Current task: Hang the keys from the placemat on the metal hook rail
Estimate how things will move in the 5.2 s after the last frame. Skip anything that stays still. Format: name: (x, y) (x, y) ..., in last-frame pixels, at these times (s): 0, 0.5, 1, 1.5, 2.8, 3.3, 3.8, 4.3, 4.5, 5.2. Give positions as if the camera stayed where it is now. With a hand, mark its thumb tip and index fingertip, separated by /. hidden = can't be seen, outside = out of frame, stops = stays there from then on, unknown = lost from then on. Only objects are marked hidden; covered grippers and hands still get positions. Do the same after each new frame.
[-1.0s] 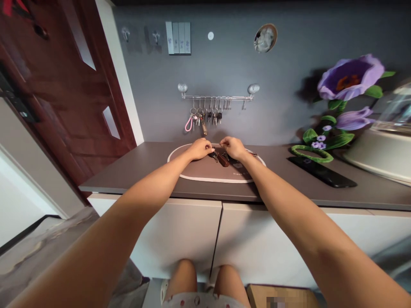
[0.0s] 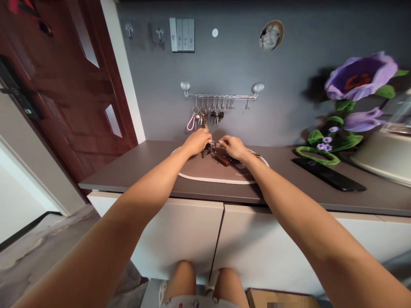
keys with brown leather fob: (215, 154) (213, 145) (217, 144) (214, 142) (228, 127) (229, 120) (228, 119) (230, 124) stops
left hand: (210, 140)/(209, 143) (210, 132)/(209, 136) (209, 132)/(210, 136) (208, 130)/(210, 134) (214, 134)/(216, 137) (214, 134)/(216, 138) (214, 134)/(215, 139) (214, 136)/(215, 140) (215, 137)/(216, 141) (218, 139)/(221, 140)
right hand: (220, 142)/(218, 144) (214, 140)/(215, 135) (220, 136)/(218, 131) (219, 135)/(219, 130) (231, 111)/(232, 114) (232, 106)/(232, 108) (230, 109)/(230, 111) (230, 112)/(231, 115) (230, 115)/(230, 115) (239, 133)/(239, 127)

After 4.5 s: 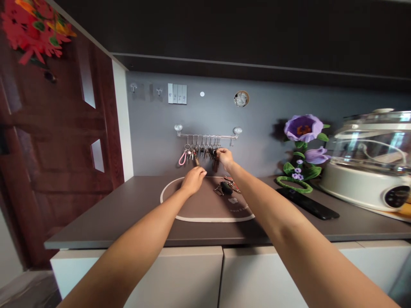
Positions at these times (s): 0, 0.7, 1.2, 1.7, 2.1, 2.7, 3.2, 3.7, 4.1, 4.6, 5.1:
silver keys with metal clip: (220, 188) (220, 188) (220, 188) (220, 190) (217, 189) (214, 185) (215, 182) (214, 184) (215, 180) (221, 166) (219, 156)
left hand: (205, 172)/(206, 176) (208, 173)/(210, 174) (217, 184)/(218, 186) (219, 186)/(218, 190) (211, 183)/(211, 186) (208, 176)/(209, 175) (207, 168)/(209, 167) (212, 169)/(212, 169) (215, 168)/(214, 169) (209, 167)/(209, 170) (211, 172)/(212, 176)
right hand: (216, 151)/(216, 151) (226, 168)/(225, 162) (227, 174)/(223, 173) (225, 175)/(222, 174) (225, 176)/(221, 176) (223, 178)/(219, 177) (220, 175)/(216, 172) (217, 173)/(215, 172) (219, 171)/(216, 172) (224, 157)/(223, 159) (223, 145)/(222, 147)

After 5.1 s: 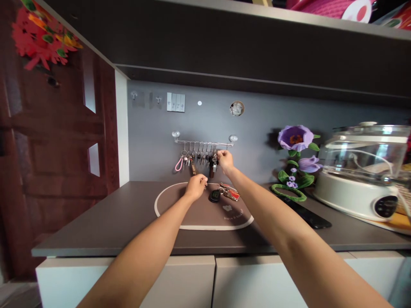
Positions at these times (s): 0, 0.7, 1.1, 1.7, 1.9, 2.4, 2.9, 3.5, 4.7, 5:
key bunch with black car fob: (220, 195) (220, 195) (220, 195) (220, 195) (220, 195) (219, 194) (220, 196) (219, 193) (213, 182) (214, 183)
left hand: (206, 179)/(207, 183) (206, 179)/(207, 183) (206, 179)/(207, 183) (207, 179)/(208, 182) (209, 181)/(210, 183) (218, 196)/(216, 191) (218, 199)/(215, 197) (212, 187)/(209, 193) (198, 170)/(201, 172) (199, 171)/(202, 173)
right hand: (219, 152)/(218, 154) (217, 154)/(216, 156) (215, 155)/(215, 157) (219, 163)/(216, 157) (220, 166)/(218, 160) (225, 185)/(223, 181) (225, 189)/(220, 185) (225, 187)/(219, 184) (220, 181)/(220, 182) (224, 177)/(223, 179)

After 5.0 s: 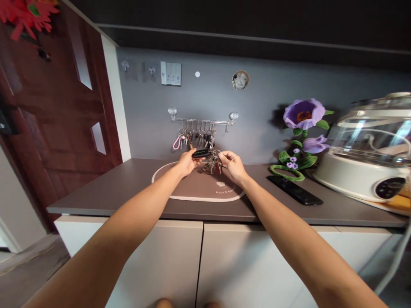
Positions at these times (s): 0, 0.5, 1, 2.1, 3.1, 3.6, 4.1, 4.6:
key bunch with black car fob: (207, 158) (216, 161) (220, 162) hidden (216, 143) stops
left hand: (196, 149)/(199, 151) (209, 158)/(210, 160) (210, 161)/(211, 164) (206, 155)/(208, 159) (206, 155)/(207, 160) (206, 157)/(208, 160) (208, 163)/(210, 161) (208, 166)/(209, 165)
right hand: (220, 154)/(219, 157) (227, 150)/(226, 153) (228, 150)/(227, 152) unknown

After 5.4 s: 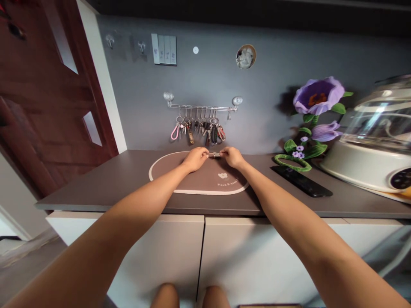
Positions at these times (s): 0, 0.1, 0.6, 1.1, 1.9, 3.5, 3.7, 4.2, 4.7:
keyring with red tag: (215, 155) (214, 155) (207, 158) (208, 153) (205, 155) (232, 124) (232, 123) (231, 127) (230, 128)
left hand: (207, 156)/(209, 154) (207, 155)/(209, 154) (204, 149)/(209, 148) (208, 150)/(209, 151) (208, 146)/(207, 148) (206, 149)/(208, 155) (206, 149)/(208, 155) (206, 149)/(208, 155) (207, 157)/(203, 146)
right hand: (221, 154)/(219, 155) (220, 153)/(218, 155) (216, 147)/(214, 149) (216, 146)/(215, 148) (210, 153)/(212, 148) (234, 119)/(234, 122) (233, 117)/(233, 120) (232, 123)/(232, 126) (229, 132)/(227, 132)

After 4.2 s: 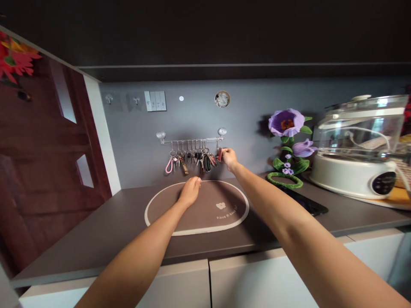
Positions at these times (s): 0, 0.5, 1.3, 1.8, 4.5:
keys with pink loop strap: (170, 164) (170, 164) (170, 164) (170, 164) (185, 152)
left hand: (199, 179)/(202, 184) (202, 187)/(197, 176) (181, 215)/(164, 179) (180, 207)/(161, 181) (179, 143)/(181, 145)
right hand: (220, 150)/(220, 154) (218, 160)/(217, 159) (209, 202)/(221, 172) (209, 199)/(216, 173) (213, 139)/(201, 142)

